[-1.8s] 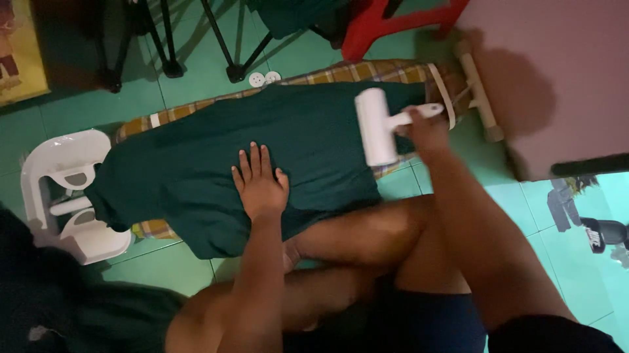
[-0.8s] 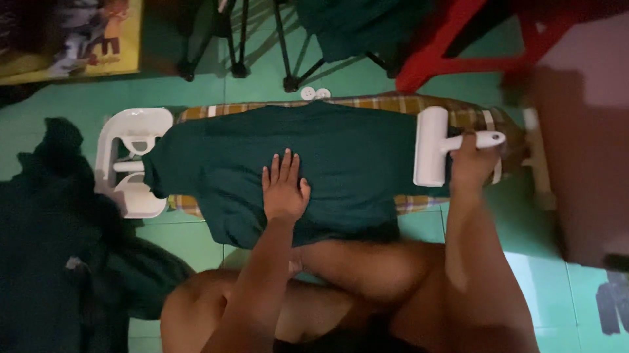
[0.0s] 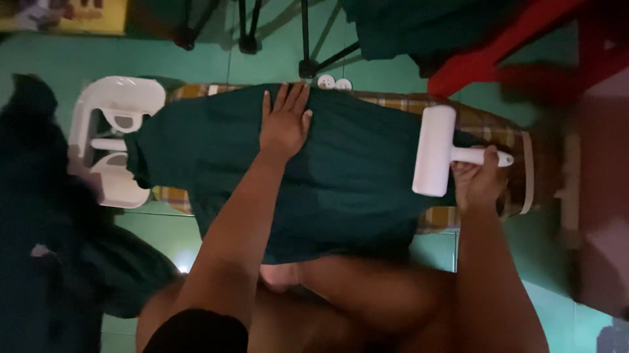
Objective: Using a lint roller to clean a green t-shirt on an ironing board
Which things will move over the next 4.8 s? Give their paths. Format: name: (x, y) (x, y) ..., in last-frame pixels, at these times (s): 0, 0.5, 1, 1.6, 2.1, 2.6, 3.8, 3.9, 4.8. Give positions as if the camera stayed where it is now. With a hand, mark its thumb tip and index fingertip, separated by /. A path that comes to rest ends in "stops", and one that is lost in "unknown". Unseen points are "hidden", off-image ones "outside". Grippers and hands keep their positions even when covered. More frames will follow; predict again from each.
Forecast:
white lint roller: (442, 152) (427, 141) (399, 150) (399, 150) (399, 150) (399, 150) (399, 150) (399, 150) (334, 188)
left hand: (309, 110)/(306, 84) (333, 134)/(334, 109) (294, 217)/(290, 186) (261, 267)/(255, 245) (282, 269)/(276, 243) (323, 220)/(311, 189) (319, 183)/(315, 159) (318, 183)/(314, 158) (303, 176)/(306, 150)
right hand: (489, 147)/(475, 148) (475, 135)/(468, 137) (440, 164)/(448, 155) (405, 220)/(404, 215) (356, 245)/(359, 241) (416, 214)/(417, 220) (431, 221)/(435, 226) (440, 216)/(442, 221) (369, 184)/(361, 183)

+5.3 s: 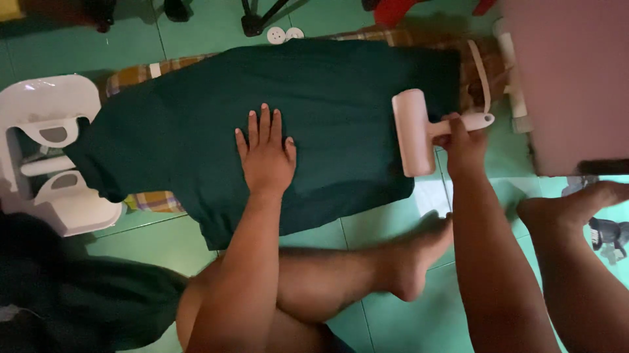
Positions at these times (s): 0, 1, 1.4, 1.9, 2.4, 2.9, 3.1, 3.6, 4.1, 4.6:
white lint roller: (422, 131) (416, 125) (317, 98) (377, 69) (443, 107) (326, 151) (374, 136) (334, 140) (444, 127) (351, 145)
left hand: (289, 138)/(276, 111) (295, 139)/(276, 115) (287, 135)/(274, 111) (286, 134)/(272, 107) (280, 134)/(273, 111) stops
right hand: (450, 117)/(449, 118) (449, 114)/(458, 107) (350, 86)/(349, 84) (414, 60)/(411, 62) (469, 99)/(472, 98) (359, 130)/(353, 129) (404, 120)/(405, 120) (365, 133)/(364, 124) (474, 112)/(478, 107) (381, 129)/(376, 130)

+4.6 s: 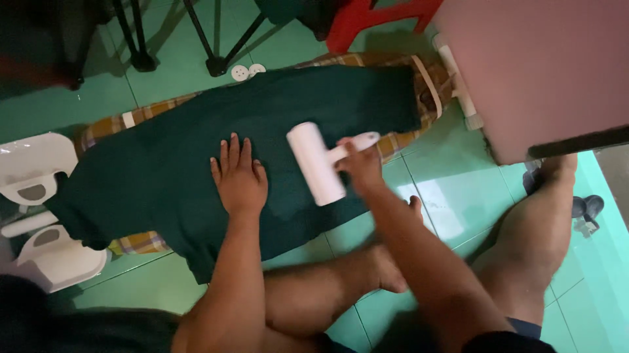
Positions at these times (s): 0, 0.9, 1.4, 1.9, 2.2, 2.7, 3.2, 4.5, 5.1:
white lint roller: (323, 161) (394, 130) (376, 110) (332, 108) (283, 103) (393, 100) (309, 166) (392, 135) (399, 134)
right hand: (348, 143)/(345, 144) (420, 113)/(423, 118) (408, 91)/(408, 97) (357, 107)/(360, 99) (305, 78)/(303, 80) (411, 81)/(411, 82) (335, 147)/(331, 146) (420, 116)/(421, 115) (421, 115)/(420, 119)

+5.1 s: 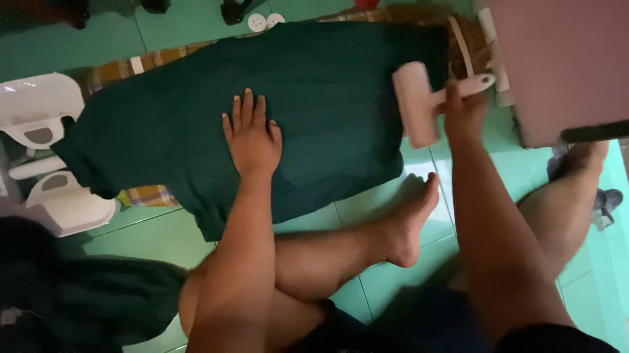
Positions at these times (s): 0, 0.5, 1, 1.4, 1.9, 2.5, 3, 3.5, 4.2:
white lint roller: (425, 103) (343, 56) (449, 36) (484, 63) (481, 43) (364, 86) (337, 100) (329, 105) (396, 96)
right hand: (453, 82)/(450, 87) (357, 52)/(353, 57) (469, 41)/(456, 45) (499, 45)/(492, 60) (492, 42)/(499, 9) (394, 72)/(391, 82) (394, 70)/(381, 77) (373, 109)/(379, 99) (403, 99)/(422, 91)

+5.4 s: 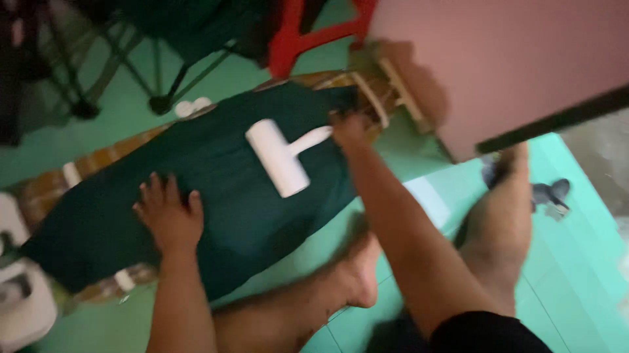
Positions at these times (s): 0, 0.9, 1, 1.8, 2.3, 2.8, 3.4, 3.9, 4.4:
dark green t-shirt: (216, 191) (254, 177) (255, 175) (261, 169) (263, 169) (263, 169) (270, 169) stops
left hand: (192, 192)/(172, 177) (184, 200)/(156, 183) (165, 208)/(137, 195) (146, 244)/(135, 254) (110, 257)/(118, 256) (116, 268)/(120, 275) (76, 205)/(72, 208) (136, 202)/(117, 190) (140, 230)/(115, 226)
right hand: (335, 120)/(340, 117) (310, 149)/(304, 135) (248, 189)/(245, 165) (238, 192)/(235, 168) (237, 193)/(234, 169) (238, 192)/(235, 167) (240, 195)/(237, 168) (243, 195)/(239, 168) (255, 177)/(251, 164)

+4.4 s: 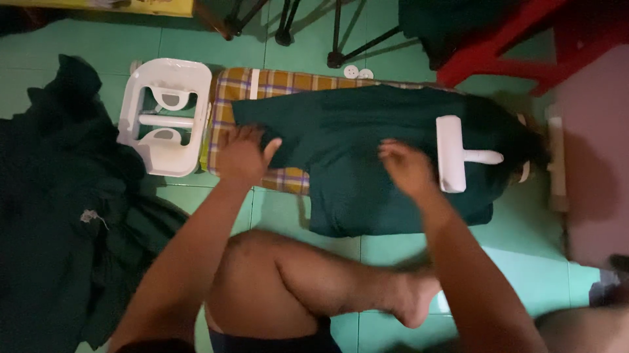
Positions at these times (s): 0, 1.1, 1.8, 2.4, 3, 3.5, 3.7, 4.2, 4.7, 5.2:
white lint roller: (458, 154) (343, 122) (316, 133) (277, 109) (283, 127) (232, 99) (313, 121) (238, 113) (274, 105) (297, 124)
left hand: (279, 145)/(260, 132) (334, 139)/(334, 137) (313, 136)/(307, 126) (264, 107)/(260, 110) (269, 118)/(265, 120) (217, 99)/(217, 102) (297, 112)/(297, 115) (231, 107)/(223, 110) (257, 102)/(255, 108) (271, 113)/(269, 116)
right hand: (385, 156)/(386, 144) (340, 159)/(345, 141) (350, 118)/(359, 93) stops

